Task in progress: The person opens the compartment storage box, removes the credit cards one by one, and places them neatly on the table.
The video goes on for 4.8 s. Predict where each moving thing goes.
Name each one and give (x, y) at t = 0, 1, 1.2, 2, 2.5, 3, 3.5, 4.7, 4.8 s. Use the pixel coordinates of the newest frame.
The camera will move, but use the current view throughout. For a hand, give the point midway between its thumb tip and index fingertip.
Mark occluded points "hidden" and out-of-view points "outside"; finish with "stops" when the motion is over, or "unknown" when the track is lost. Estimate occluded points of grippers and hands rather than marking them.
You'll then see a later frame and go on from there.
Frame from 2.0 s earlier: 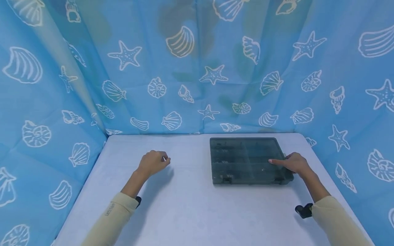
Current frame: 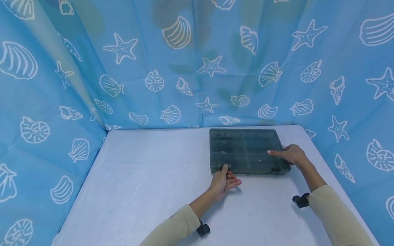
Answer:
left hand: (231, 167) (239, 176) (252, 178) (278, 166) (276, 173) (273, 171) (215, 145) (212, 126) (212, 119)
right hand: (277, 151) (278, 151) (278, 150) (278, 151) (279, 150) (279, 151) (284, 156) (292, 125) (293, 117)

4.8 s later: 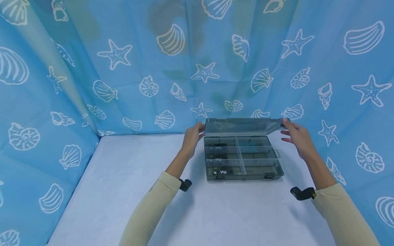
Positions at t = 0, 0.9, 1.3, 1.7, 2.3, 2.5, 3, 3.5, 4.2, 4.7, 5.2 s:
black VIP card: (216, 147) (216, 147) (216, 147) (216, 147) (216, 147) (218, 154) (224, 153) (227, 149) (221, 145) (192, 143) (185, 151)
left hand: (206, 124) (205, 111) (209, 126) (214, 133) (215, 133) (216, 134) (216, 136) (226, 144) (218, 139) (187, 139) (181, 147)
right hand: (284, 121) (272, 104) (274, 132) (279, 149) (277, 160) (277, 159) (276, 159) stops

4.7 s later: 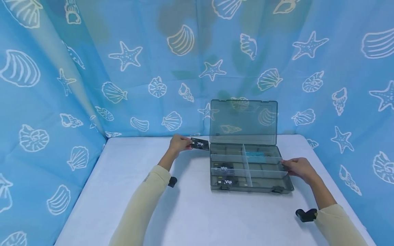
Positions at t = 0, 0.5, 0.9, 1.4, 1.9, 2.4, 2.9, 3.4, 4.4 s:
black VIP card: (199, 144) (192, 152) stops
black VIP card: (222, 167) (222, 167) (222, 167) (222, 167) (222, 167) (222, 167) (232, 168) (233, 168) (236, 164)
left hand: (194, 140) (188, 149) (188, 151) (188, 152) (202, 143) (222, 147) (228, 149) (227, 149) (236, 158)

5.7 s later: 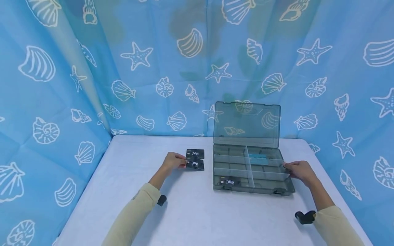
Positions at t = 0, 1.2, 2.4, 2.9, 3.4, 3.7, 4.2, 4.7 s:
black VIP card: (230, 182) (230, 182) (230, 182) (237, 183) (239, 181) (241, 179) (243, 178) (226, 168)
left hand: (190, 158) (189, 160) (234, 164) (235, 164) (233, 166) (241, 171) (247, 171) (220, 162)

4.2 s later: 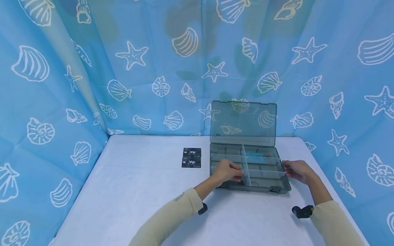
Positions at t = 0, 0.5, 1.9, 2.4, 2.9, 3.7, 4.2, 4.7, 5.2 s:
translucent gray compartment storage box: (247, 156) (246, 157) (247, 156) (247, 157) (246, 156) (246, 165) stops
black VIP card: (239, 176) (223, 167) (191, 173) stops
turquoise VIP card: (254, 157) (254, 157) (254, 157) (254, 157) (254, 157) (254, 157) (254, 157) (254, 157) (275, 163)
left hand: (243, 170) (216, 161) (187, 170) (186, 169) (198, 160) (215, 163) (248, 144) (254, 145) (256, 147)
right hand: (282, 163) (282, 163) (282, 163) (282, 163) (282, 163) (284, 172) stops

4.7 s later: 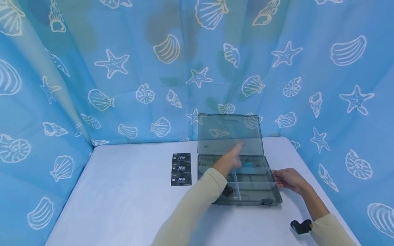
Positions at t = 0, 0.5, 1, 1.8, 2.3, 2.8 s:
turquoise VIP card: (247, 167) (256, 166) (261, 163) (245, 153) (200, 157) (181, 185)
left hand: (242, 146) (244, 149) (249, 153) (239, 148) (196, 150) (177, 175)

